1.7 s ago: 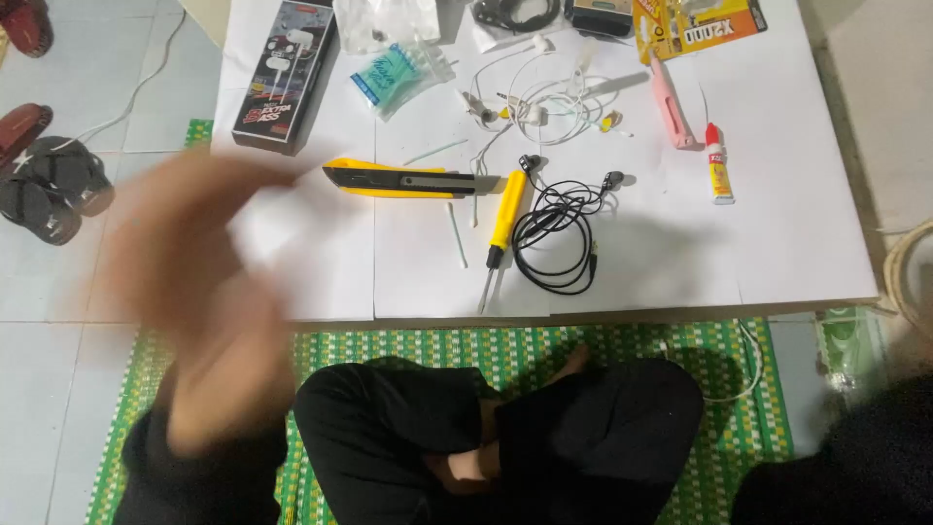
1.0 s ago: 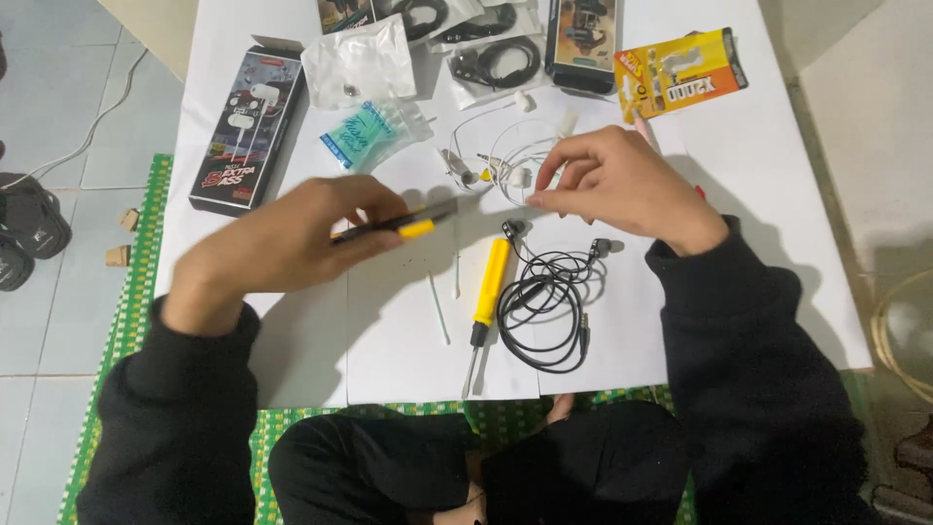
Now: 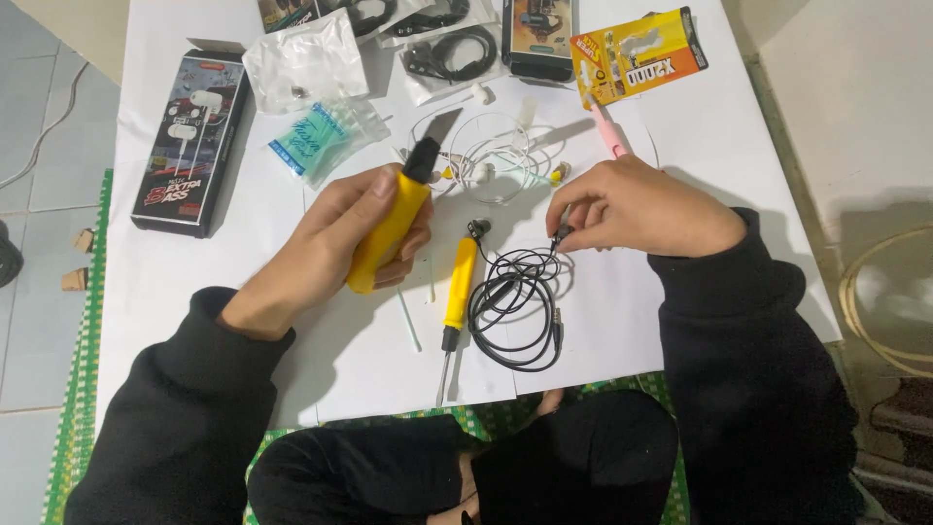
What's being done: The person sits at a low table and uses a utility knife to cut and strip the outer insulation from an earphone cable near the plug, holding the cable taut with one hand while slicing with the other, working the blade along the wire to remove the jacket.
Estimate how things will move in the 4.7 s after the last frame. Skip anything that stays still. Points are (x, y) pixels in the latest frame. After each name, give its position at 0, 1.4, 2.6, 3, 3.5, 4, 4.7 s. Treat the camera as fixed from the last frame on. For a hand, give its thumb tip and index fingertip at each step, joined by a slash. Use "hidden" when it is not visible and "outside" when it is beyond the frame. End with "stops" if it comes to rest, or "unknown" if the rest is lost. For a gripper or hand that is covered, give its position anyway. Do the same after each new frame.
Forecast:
yellow and black utility knife: (401, 207) (421, 217) (415, 241) (413, 243) (417, 244) stops
black wired earphones: (518, 300) (496, 293) stops
left hand: (393, 184)/(427, 224) (421, 203)/(464, 184) (442, 255)/(473, 199) (443, 255)/(472, 194) (444, 258)/(474, 195) (446, 264)/(477, 203) (441, 265)/(477, 207)
right hand: (568, 257)/(557, 234) (501, 238)/(485, 213) (501, 234)/(491, 214) (510, 230)/(489, 209) (513, 235)/(489, 208) (507, 236)/(491, 225) (506, 237)/(488, 227)

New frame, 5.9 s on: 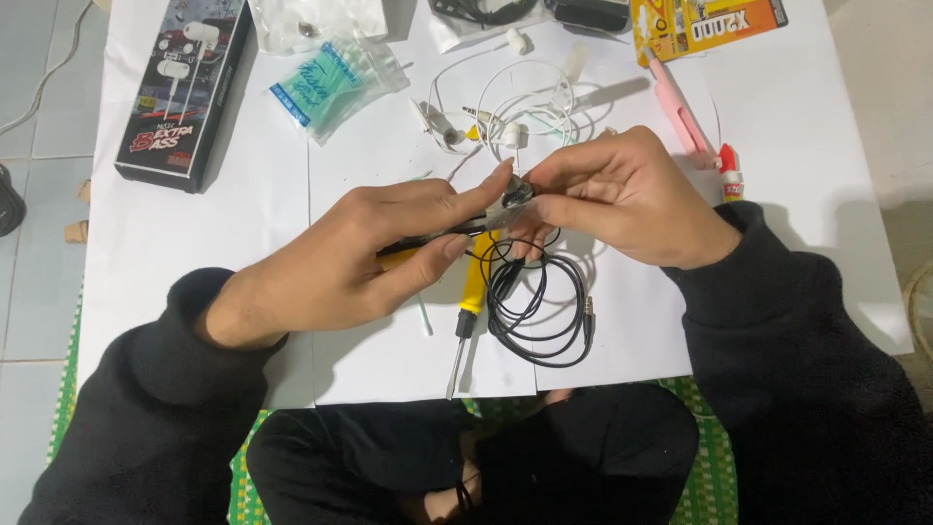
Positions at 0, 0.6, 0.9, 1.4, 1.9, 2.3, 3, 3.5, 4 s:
right hand: (543, 215)/(513, 192) (533, 213)/(503, 187) (529, 212)/(507, 178) (526, 205)/(511, 176) (526, 200)/(519, 176) (523, 204)/(512, 176) (528, 215)/(503, 179) stops

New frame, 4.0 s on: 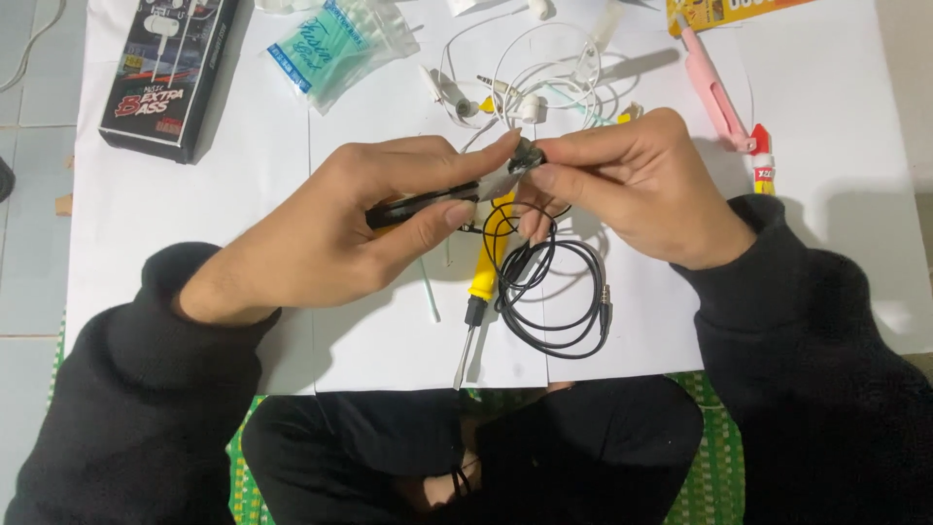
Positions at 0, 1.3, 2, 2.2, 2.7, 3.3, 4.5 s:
left hand: (466, 222)/(520, 154) (477, 224)/(514, 146) (467, 224)/(508, 158) (462, 229)/(510, 162) (458, 239)/(509, 180) (460, 239)/(504, 184) (461, 233)/(507, 177)
right hand: (540, 184)/(510, 160) (540, 176)/(530, 153) (529, 192)/(505, 157) (533, 195)/(508, 160) (533, 205)/(505, 176) (523, 207)/(502, 189) (526, 201)/(505, 174)

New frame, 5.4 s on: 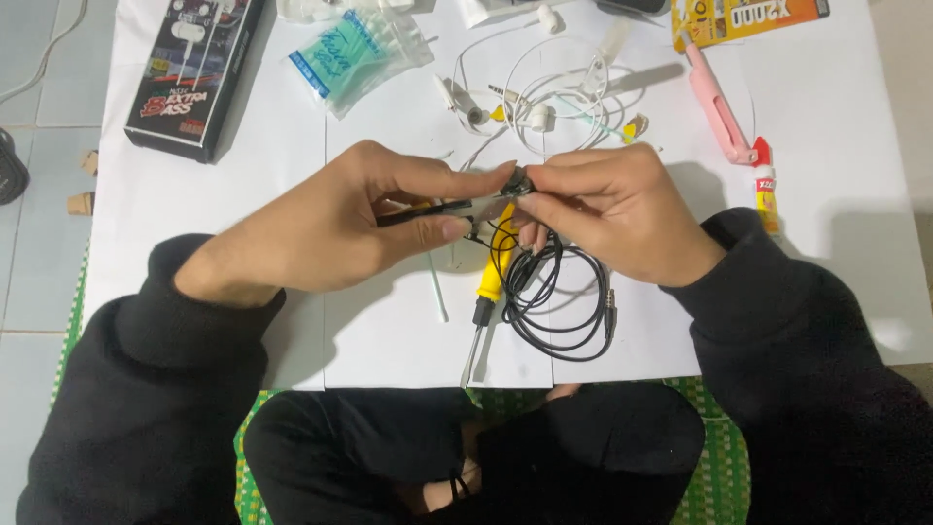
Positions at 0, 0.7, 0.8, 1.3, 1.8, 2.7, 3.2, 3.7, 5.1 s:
left hand: (457, 238)/(509, 191) (467, 238)/(512, 187) (467, 237)/(510, 190) (467, 232)/(508, 183) (460, 240)/(508, 192) (466, 252)/(518, 183) (457, 251)/(516, 192) (456, 257)/(517, 193) (473, 249)/(517, 189)
right hand: (530, 214)/(509, 194) (526, 206)/(513, 190) (530, 204)/(516, 184) (526, 205)/(510, 184) (532, 214)/(508, 190) (536, 219)/(511, 196) (540, 223)/(516, 211) (542, 225)/(518, 215) (532, 218)/(509, 209)

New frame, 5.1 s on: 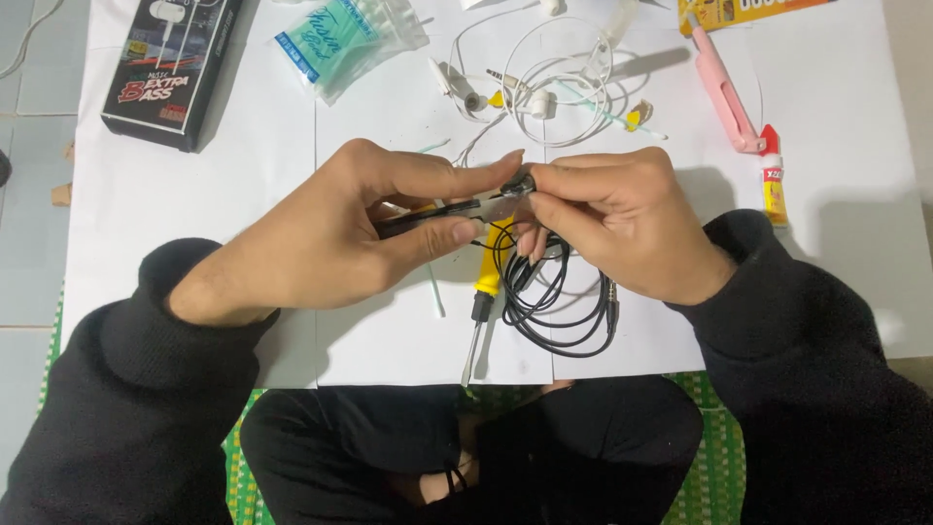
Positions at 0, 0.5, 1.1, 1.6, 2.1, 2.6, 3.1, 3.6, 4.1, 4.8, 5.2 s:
left hand: (472, 244)/(519, 180) (478, 239)/(519, 175) (468, 242)/(510, 177) (451, 253)/(508, 196) (455, 264)/(509, 213) (460, 262)/(515, 205) (462, 262)/(515, 201) (464, 261)/(509, 205) (473, 254)/(511, 198) (465, 258)/(513, 198) (453, 267)/(510, 217)
right hand: (533, 211)/(509, 200) (526, 210)/(505, 193) (526, 209)/(495, 189) (532, 222)/(506, 207) (536, 232)/(514, 225) (535, 227)/(513, 203) (537, 221)/(518, 200) (533, 220)/(509, 190) (542, 216)/(515, 184) (538, 220)/(510, 199) (540, 237)/(522, 237)

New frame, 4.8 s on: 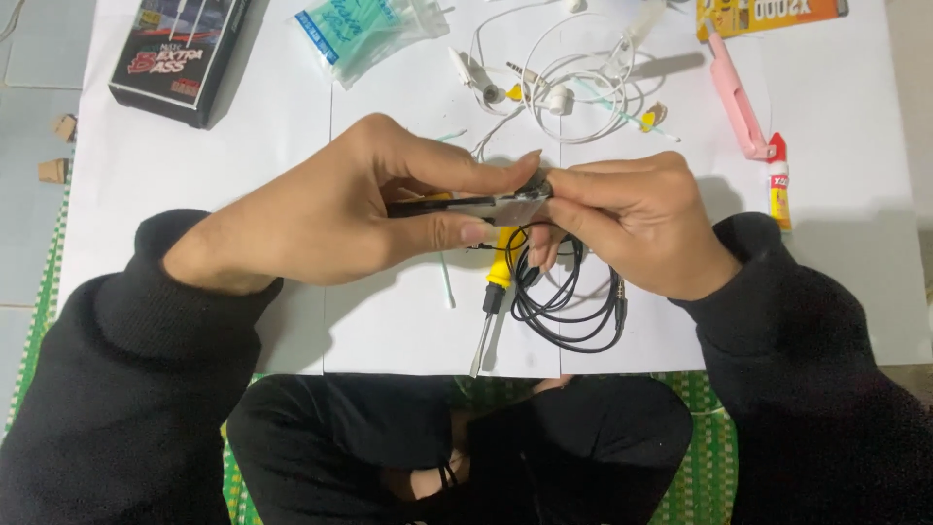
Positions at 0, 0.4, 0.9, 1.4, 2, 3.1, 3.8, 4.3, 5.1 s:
yellow and black utility knife: (448, 206) (439, 211) (433, 214) (433, 212) (441, 204) (454, 201) (441, 212) (434, 219) (439, 225)
left hand: (479, 244)/(532, 186) (467, 252)/(528, 205) (454, 250)/(519, 206) (463, 253)/(528, 195) (478, 239)/(532, 187) (495, 228)/(539, 175) (467, 252)/(539, 194) (459, 260)/(511, 243) (464, 262)/(535, 201)
right hand: (548, 213)/(522, 189) (549, 229)/(532, 228) (551, 234)/(528, 222) (553, 225)/(530, 208) (546, 211)/(527, 189) (547, 201)/(520, 167) (546, 226)/(522, 208) (552, 240)/(529, 220) (553, 239)/(532, 220)

